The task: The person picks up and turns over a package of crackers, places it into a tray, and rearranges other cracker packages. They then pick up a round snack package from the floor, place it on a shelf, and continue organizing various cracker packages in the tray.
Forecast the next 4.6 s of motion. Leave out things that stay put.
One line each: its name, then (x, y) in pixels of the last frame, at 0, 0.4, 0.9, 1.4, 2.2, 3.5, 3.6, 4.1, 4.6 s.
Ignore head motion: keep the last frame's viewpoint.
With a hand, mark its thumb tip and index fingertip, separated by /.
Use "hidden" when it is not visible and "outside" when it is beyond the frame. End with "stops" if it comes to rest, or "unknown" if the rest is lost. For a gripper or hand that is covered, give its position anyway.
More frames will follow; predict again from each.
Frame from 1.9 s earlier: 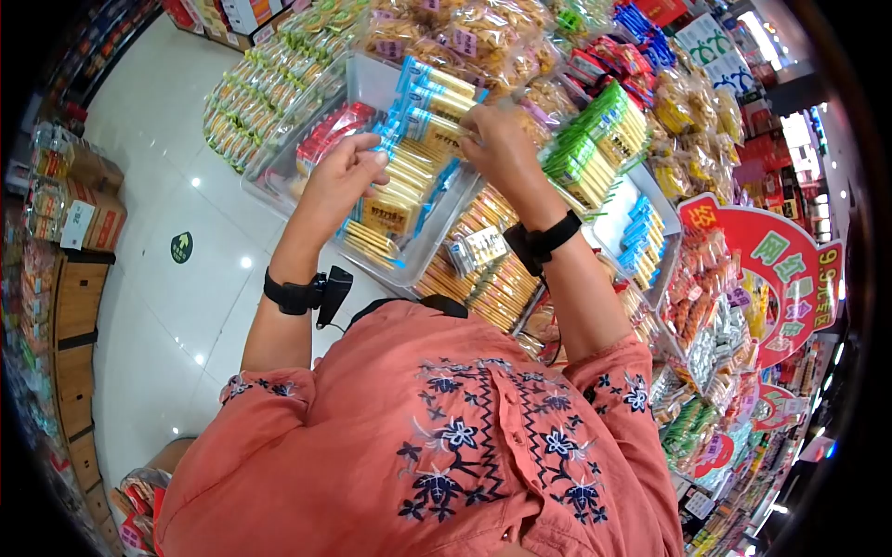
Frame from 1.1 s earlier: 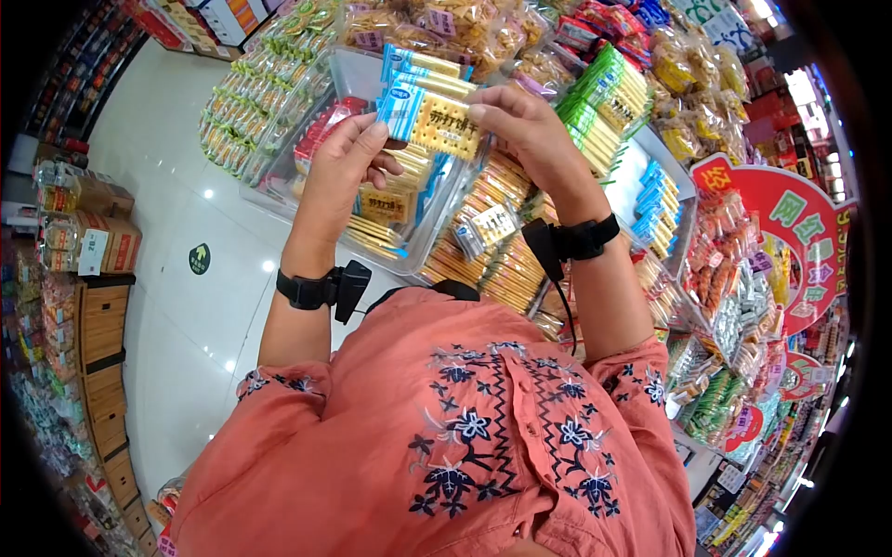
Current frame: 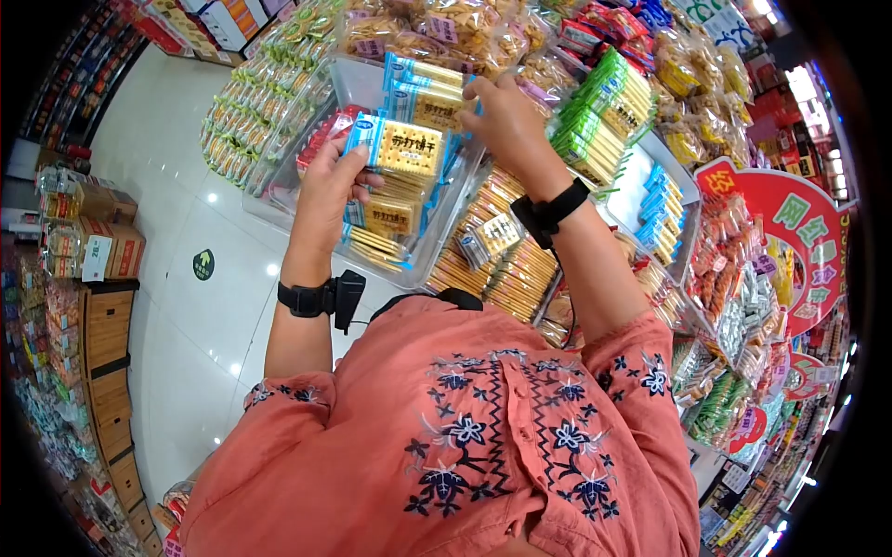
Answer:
blue soda cracker pack: (400, 148) (400, 147) (400, 150) (414, 154) (435, 161) (441, 157) (445, 159) (526, 195) (587, 241)
blue soda cracker pack: (426, 110) (424, 111) (446, 95) (458, 105) (476, 117) (473, 135) (473, 138) (553, 182) (616, 231)
left hand: (364, 147)/(368, 148) (364, 148)/(369, 148) (361, 149)/(369, 144) (367, 150)/(376, 146) (388, 154)/(397, 148) (397, 153)/(406, 141) (407, 156)/(417, 146) (505, 186)/(498, 164) (571, 232)/(572, 199)
right hand: (464, 112)/(472, 95) (460, 113)/(466, 102) (492, 101)/(485, 97) (500, 110)/(493, 110) (513, 123)/(506, 120) (503, 146)/(495, 143) (505, 150)/(497, 147) (550, 195)/(530, 181) (612, 241)/(583, 219)

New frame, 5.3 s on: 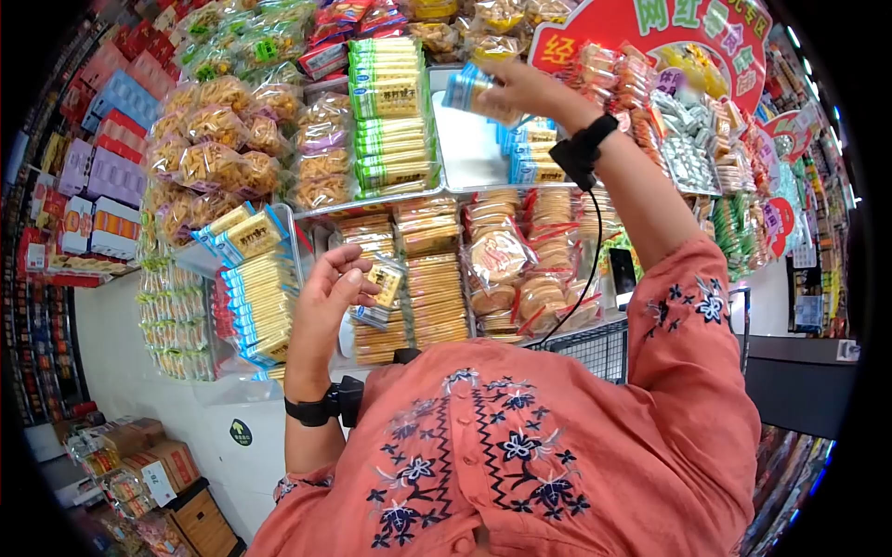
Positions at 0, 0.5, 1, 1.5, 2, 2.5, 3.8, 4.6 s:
blue soda cracker pack: (478, 96) (463, 133) (458, 133) (458, 140) (456, 138) (453, 133) stops
blue soda cracker pack: (481, 82) (459, 121) (456, 120) (455, 125) (453, 123) (450, 119) stops
left hand: (356, 271)/(358, 251) (355, 268)/(357, 252) (365, 272)/(367, 257) (369, 280)/(371, 265) (368, 285)/(371, 273) (372, 281)/(374, 268) stops
right hand: (477, 93)/(476, 70) (466, 128)/(453, 114) (474, 125)/(459, 107) (469, 138)/(458, 123) (465, 156)/(458, 121) (467, 141)/(456, 116) (470, 136)/(456, 117) (470, 132)/(458, 114)

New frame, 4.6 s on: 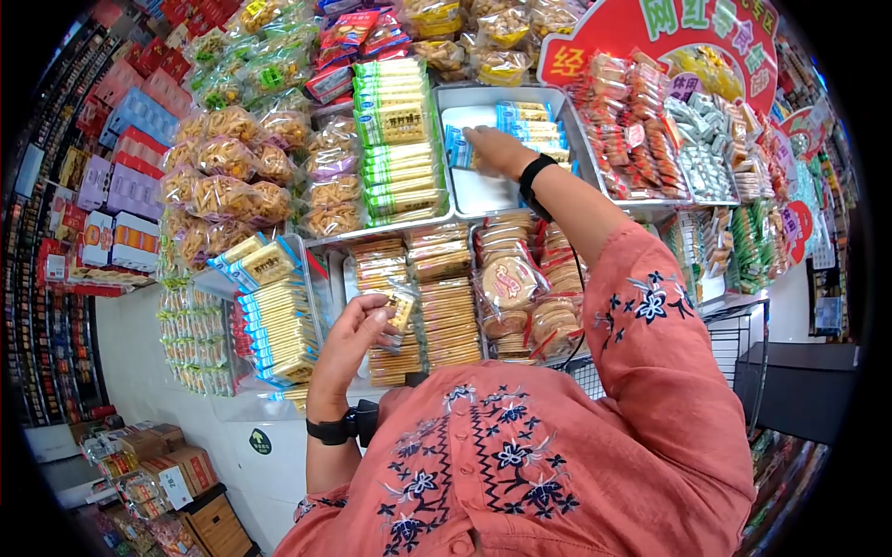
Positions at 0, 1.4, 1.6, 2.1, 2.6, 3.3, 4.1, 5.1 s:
blue soda cracker pack: (466, 136) (482, 144) stops
blue soda cracker pack: (265, 263) (265, 263) (265, 263) (265, 270) (261, 280) (311, 285) (360, 259) (444, 252)
blue soda cracker pack: (240, 249) (240, 249) (240, 249) (240, 249) (240, 249) (252, 263) (310, 252) (410, 224)
left hand: (382, 313)/(388, 300) (218, 308)/(215, 288) (238, 283)/(227, 266) (243, 283)/(229, 267) (224, 302)/(230, 291) (241, 271)/(234, 245) (291, 262)/(300, 251) (397, 213)/(394, 206)
right hand: (480, 153)/(468, 135) (315, 293)/(314, 291) (319, 302)/(316, 298) (323, 301)/(321, 297) (295, 284)/(296, 276) (322, 282)/(317, 280) (393, 250)/(383, 248) (495, 238)/(467, 219)

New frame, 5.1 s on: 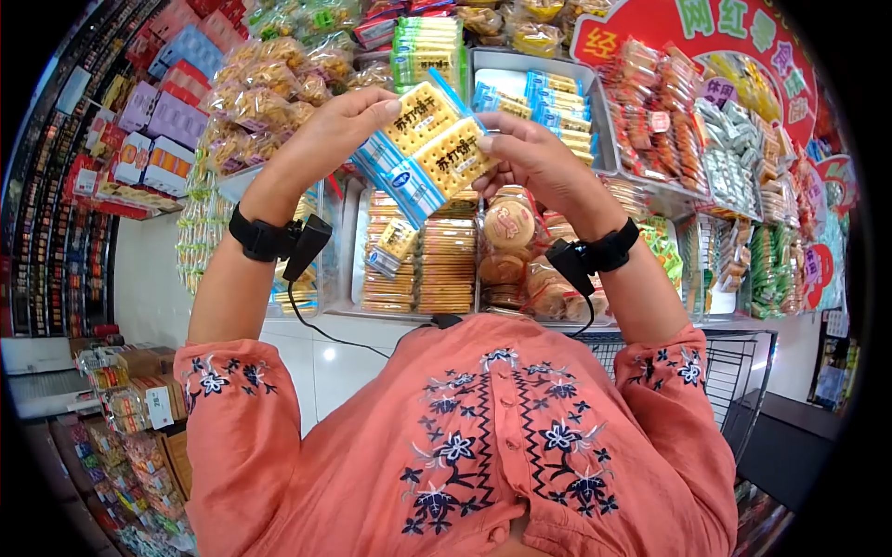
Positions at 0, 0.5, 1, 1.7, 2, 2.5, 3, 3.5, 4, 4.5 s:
blue soda cracker pack: (443, 166) (497, 136) (524, 113) (519, 123) (521, 122) (522, 122) (523, 122) (523, 123) (525, 114) (515, 81)
blue soda cracker pack: (413, 125) (482, 110) (528, 99) (525, 111) (525, 111) (528, 112) (528, 111) (529, 114) (528, 103) (520, 71)
left hand: (399, 107)/(402, 111) (492, 132)/(482, 106) (513, 106)/(519, 83) (502, 123)/(507, 99) (507, 127)/(518, 88) (512, 135)/(520, 91) (512, 132)/(514, 91) (512, 135)/(511, 99) (517, 122)/(509, 86) (519, 88)/(499, 52)
right hand: (483, 141)/(464, 131) (526, 119)/(512, 116) (558, 140)/(555, 132) (528, 146)/(532, 142) (512, 152)/(523, 154) (507, 151)/(523, 160) (503, 149)/(520, 157) (501, 149)/(521, 161) (502, 146)/(519, 155) (492, 137)/(503, 137)

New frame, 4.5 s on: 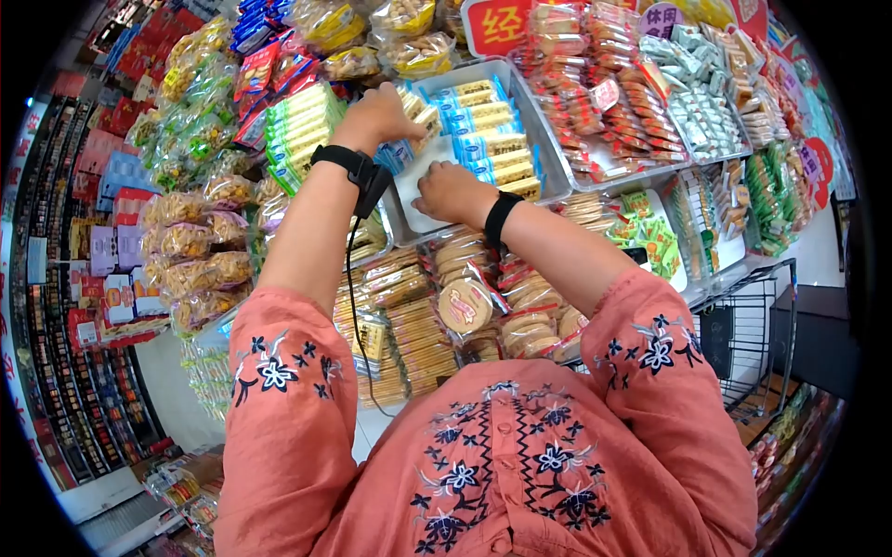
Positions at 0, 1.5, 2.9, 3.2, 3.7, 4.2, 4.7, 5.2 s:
blue soda cracker pack: (414, 131) (419, 128) (426, 125) (422, 125) (423, 125) (432, 126) hidden hidden
left hand: (422, 136)/(384, 97) (409, 142)/(395, 100) (411, 129)/(401, 95) (415, 136)/(396, 95) (416, 129)/(395, 92) (430, 127)/(406, 95) (499, 112)/(474, 83) (506, 108)/(465, 88)
right hand: (416, 205)/(430, 194) (422, 208)/(434, 195) (433, 199)/(433, 190) (428, 204)/(436, 189) (433, 206)/(432, 188) (434, 207)/(431, 188) (437, 212)/(437, 196) (433, 204)/(433, 192)

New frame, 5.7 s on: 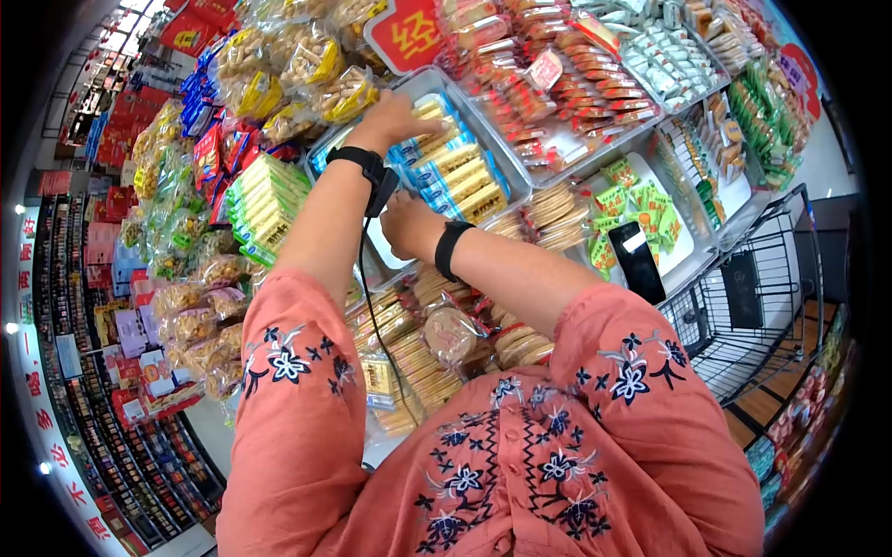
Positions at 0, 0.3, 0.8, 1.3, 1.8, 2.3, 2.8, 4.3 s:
stack of blue cracker packs: (428, 127) (439, 139) (440, 140) (435, 129) (427, 111) (424, 111) (416, 107) (416, 107)
blue soda cracker pack: (459, 171) (459, 171) (459, 171) (459, 171) (459, 171) (459, 171) (459, 174) (435, 135)
left hand: (445, 133)/(406, 106) (447, 172)/(434, 103) (445, 166)/(442, 100) (441, 156)/(431, 91) (432, 135)/(418, 78) (439, 145)/(425, 94) (478, 183)/(462, 145) (425, 126)/(412, 112)
right hand: (401, 243)/(397, 224) (405, 242)/(401, 226) (402, 240)/(389, 221) (402, 238)/(399, 224) (405, 244)/(400, 222) (396, 242)/(391, 217) (398, 240)/(378, 220) (406, 239)/(402, 224)

